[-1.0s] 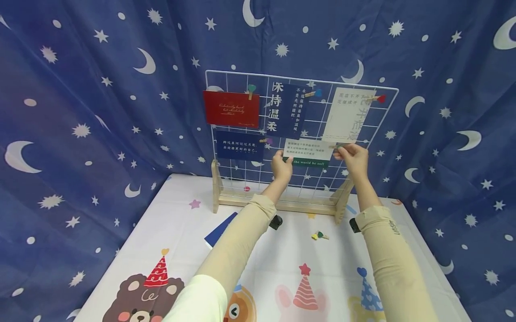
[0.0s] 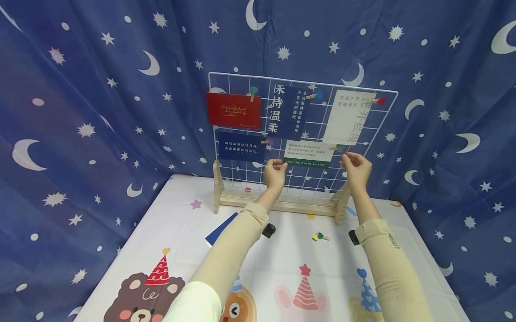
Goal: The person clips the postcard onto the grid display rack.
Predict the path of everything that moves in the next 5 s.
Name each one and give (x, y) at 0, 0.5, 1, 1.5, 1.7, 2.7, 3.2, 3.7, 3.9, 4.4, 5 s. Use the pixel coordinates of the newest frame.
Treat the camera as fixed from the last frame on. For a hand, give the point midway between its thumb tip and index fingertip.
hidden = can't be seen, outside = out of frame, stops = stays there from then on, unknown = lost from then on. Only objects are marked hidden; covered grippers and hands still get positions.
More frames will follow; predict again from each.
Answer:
blue postcard with two large characters: (222, 229) (222, 229) (222, 229) (222, 229) (222, 229) (222, 229) (222, 229) (233, 234) stops
left hand: (284, 162) (281, 166) (279, 170) (275, 178) (272, 183) (240, 202) (226, 215) (224, 229) (222, 235) (221, 239) (218, 229)
right hand: (343, 153) (340, 160) (336, 165) (333, 176) (332, 181) (332, 199) (330, 210) (326, 219) (325, 222) (324, 225) (327, 226)

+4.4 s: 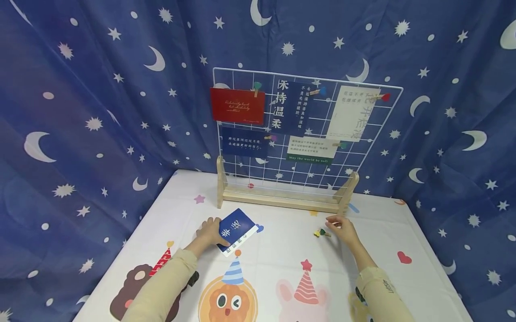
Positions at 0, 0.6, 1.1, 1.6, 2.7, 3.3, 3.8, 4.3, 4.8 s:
blue postcard with two large characters: (234, 229) (235, 226) (240, 222) (241, 217) (244, 211) (244, 219) (240, 219) (240, 212) (244, 207)
left hand: (224, 233) (221, 224) (225, 214) (230, 211) (234, 206) (235, 214) (235, 206) (237, 199) (238, 194)
right hand: (326, 221) (329, 223) (328, 227) (328, 229) (325, 230) (323, 231) (322, 231) (323, 234) (327, 232)

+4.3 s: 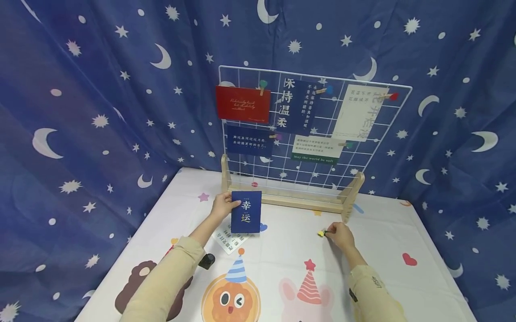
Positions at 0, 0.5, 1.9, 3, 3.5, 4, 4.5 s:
blue postcard with two large characters: (246, 212) (247, 207) (250, 197) (251, 192) (252, 188) (252, 185) (252, 182)
wooden clip with dark green ornament: (327, 233) (331, 232) (329, 220) (308, 211) (297, 204) (284, 196) (278, 184)
left hand: (241, 197) (242, 193) (243, 184) (244, 179) (245, 176) (245, 172) (243, 170)
right hand: (327, 234) (331, 233) (326, 220) (305, 214) (295, 205) (285, 195) (277, 185)

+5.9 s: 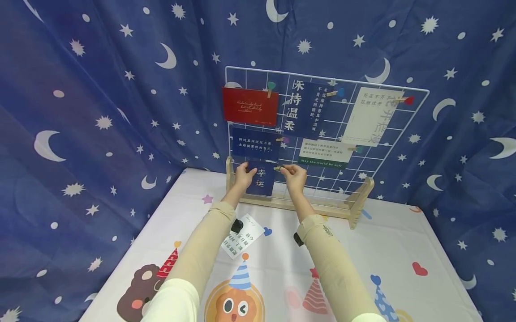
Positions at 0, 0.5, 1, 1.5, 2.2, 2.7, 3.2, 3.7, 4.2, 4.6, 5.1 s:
left hand: (255, 165) (254, 166) (252, 166) (249, 165) (249, 166) (249, 170) (252, 174) (247, 184) (246, 193) (245, 202) (237, 215)
right hand: (281, 167) (279, 166) (280, 166) (283, 168) (286, 174) (287, 180) (291, 185) (294, 191) (296, 198) (303, 206) (314, 212)

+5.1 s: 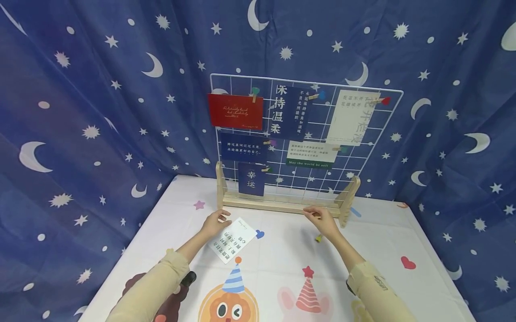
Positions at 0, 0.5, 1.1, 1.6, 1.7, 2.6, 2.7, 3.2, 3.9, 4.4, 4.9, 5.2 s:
white postcard with dark text: (233, 240) (233, 240) (235, 239) (235, 239) (234, 239) (234, 239) (234, 239) (239, 244) (243, 240) (245, 233) (247, 230) (249, 228)
left hand: (229, 218) (223, 226) (222, 239) (220, 242) (220, 242) (220, 243) (220, 243) (225, 241) (231, 229) (236, 224) (235, 221) (235, 218)
right hand: (304, 212) (318, 219) (328, 225) (329, 226) (329, 226) (321, 231) stops

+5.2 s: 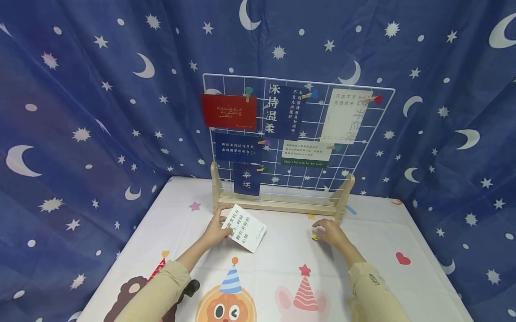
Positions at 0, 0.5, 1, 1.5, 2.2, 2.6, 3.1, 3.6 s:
white postcard with dark text: (244, 228) (244, 228) (245, 226) (245, 225) (245, 224) (248, 221) (253, 217) (259, 214)
wooden clip with yellow ornament: (315, 237) (315, 236) (315, 236) (317, 236) (321, 235) (323, 232) stops
left hand: (231, 218) (235, 216) (237, 217) (237, 217) (239, 218) (241, 214) (246, 210) (253, 208)
right hand: (313, 230) (312, 235) (313, 237) (315, 240) (318, 239) (320, 234) stops

